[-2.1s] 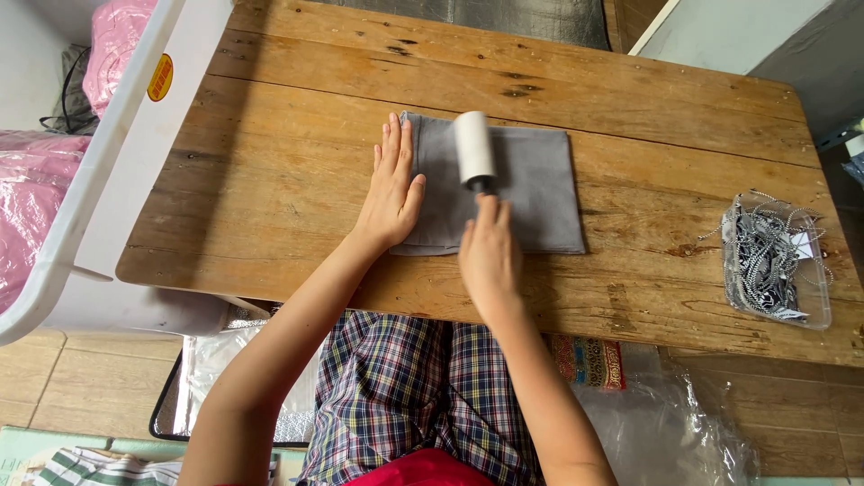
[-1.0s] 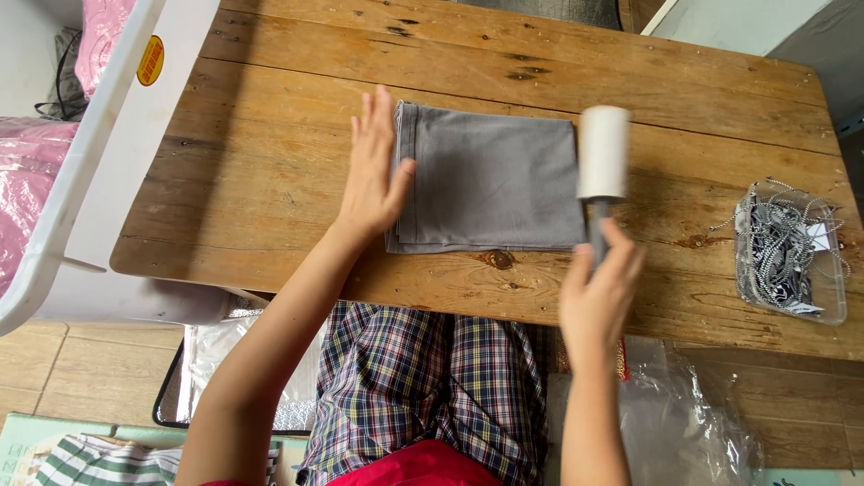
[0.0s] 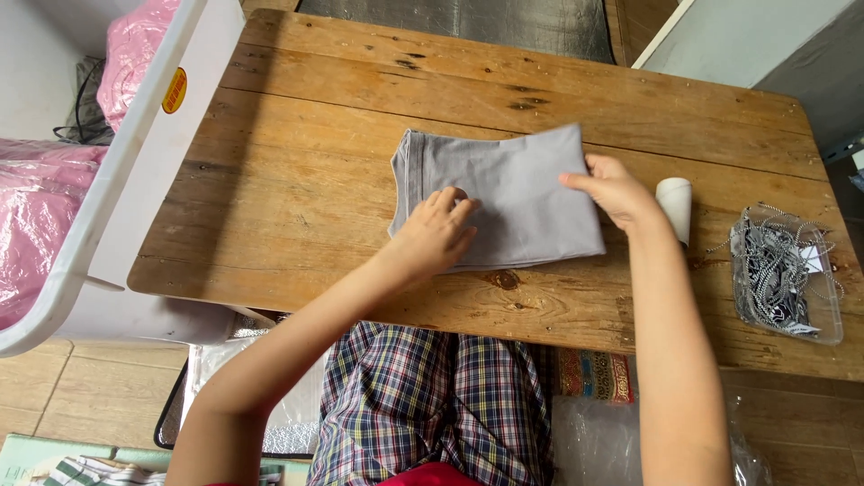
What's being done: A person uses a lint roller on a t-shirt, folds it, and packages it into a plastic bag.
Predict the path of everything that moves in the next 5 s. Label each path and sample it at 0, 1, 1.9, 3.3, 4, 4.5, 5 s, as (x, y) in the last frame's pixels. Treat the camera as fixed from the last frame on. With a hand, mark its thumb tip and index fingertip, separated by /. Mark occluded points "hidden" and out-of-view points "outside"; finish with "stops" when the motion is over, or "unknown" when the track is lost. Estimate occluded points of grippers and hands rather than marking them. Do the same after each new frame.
gray folded t-shirt: (499, 198) (479, 202) (467, 216) stops
black-and-white tag string: hidden hidden hidden hidden (533, 191) (487, 176) (472, 131)
left hand: (474, 233)/(478, 204) (470, 110)/(462, 90) (485, 218)/(472, 171) (475, 221)/(467, 173) (471, 221)/(465, 174) (460, 164)/(459, 147) (464, 145)/(464, 138)
right hand: (564, 180)/(563, 167) (496, 281)/(464, 246) (480, 270)/(502, 222) outside (575, 202)/(576, 202) (493, 180)/(496, 171) (479, 133)/(474, 131)

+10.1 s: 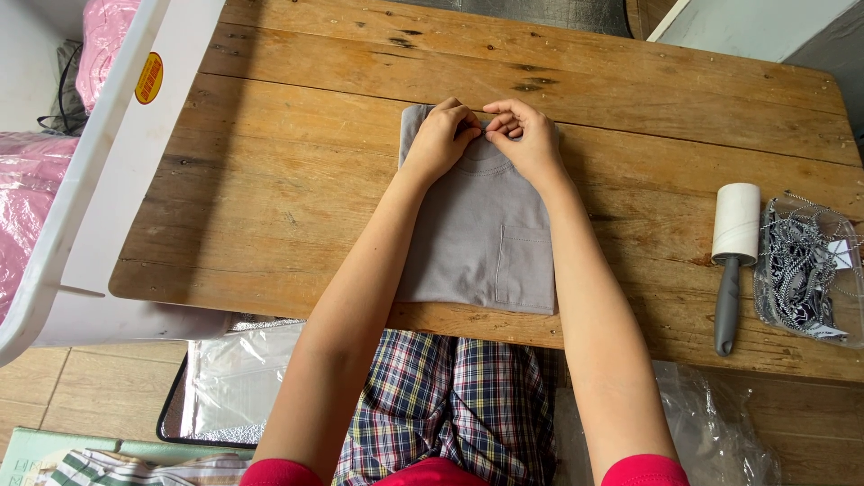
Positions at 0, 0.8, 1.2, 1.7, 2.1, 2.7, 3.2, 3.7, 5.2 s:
right hand: (491, 140)/(486, 111) (489, 133)/(486, 107) (488, 139)/(492, 132) stops

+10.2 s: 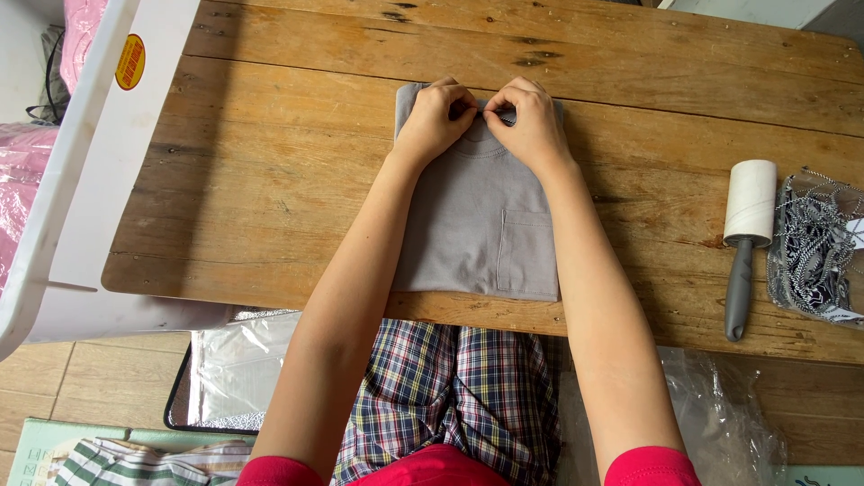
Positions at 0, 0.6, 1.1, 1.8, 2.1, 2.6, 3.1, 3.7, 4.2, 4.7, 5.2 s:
black-and-white tag string: (482, 112) (478, 113) (478, 112) (471, 100) (471, 105) (507, 123) stops
black-and-white hang tag: hidden hidden hidden hidden hidden hidden hidden hidden (803, 274) (854, 261) outside
left hand: (468, 115)/(472, 108) (462, 108)/(469, 103) (467, 116)/(467, 111) (460, 80)/(460, 80) (460, 85)/(460, 81) (466, 97)/(467, 93) stops
right hand: (492, 114)/(492, 113) (486, 114)/(490, 114) (488, 111)/(491, 114) (487, 111)/(491, 112) (489, 110)/(491, 111) outside (847, 264)/(855, 254) (803, 282)/(813, 269) (809, 282)/(827, 280) (861, 290)/(863, 255) outside

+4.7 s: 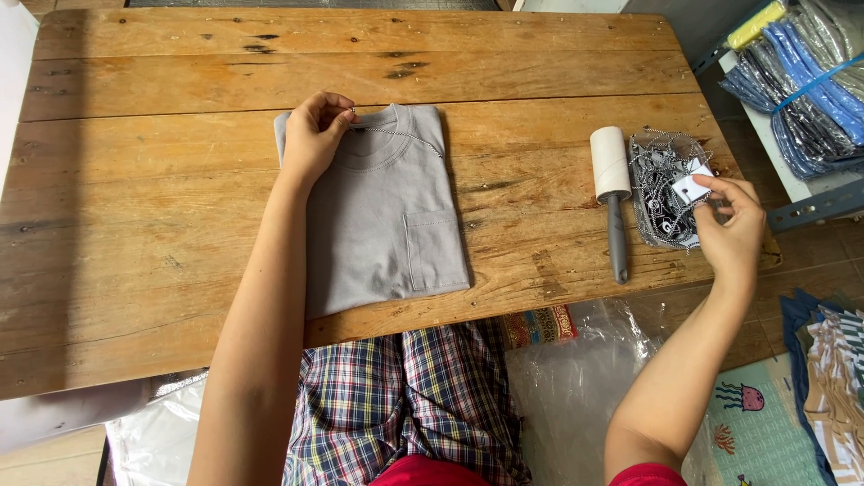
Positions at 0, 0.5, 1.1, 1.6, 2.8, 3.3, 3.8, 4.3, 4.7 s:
black-and-white tag string: (398, 132) (398, 132) (398, 133) (397, 133) (350, 110) (357, 112) (363, 113) (368, 110) (401, 134)
black-and-white hang tag: (691, 188) (734, 159) (697, 164) (666, 162) (360, 123) (362, 132) (362, 133) (356, 128) (353, 130)
left hand: (350, 116)/(350, 107) (350, 115)/(350, 106) (350, 116)/(351, 107) (350, 117)/(350, 108) (354, 118)/(354, 110) (355, 124)/(357, 106) (359, 118)/(360, 109) (361, 127)/(367, 110) (345, 105)/(352, 103)
right hand: (702, 209)/(696, 181) (750, 164)/(748, 150) (707, 171)/(714, 132) (689, 202)/(678, 153) (369, 114)/(365, 96) (366, 121)/(368, 114) (368, 118)/(368, 117) (375, 102)/(378, 103) (416, 104)/(401, 111)

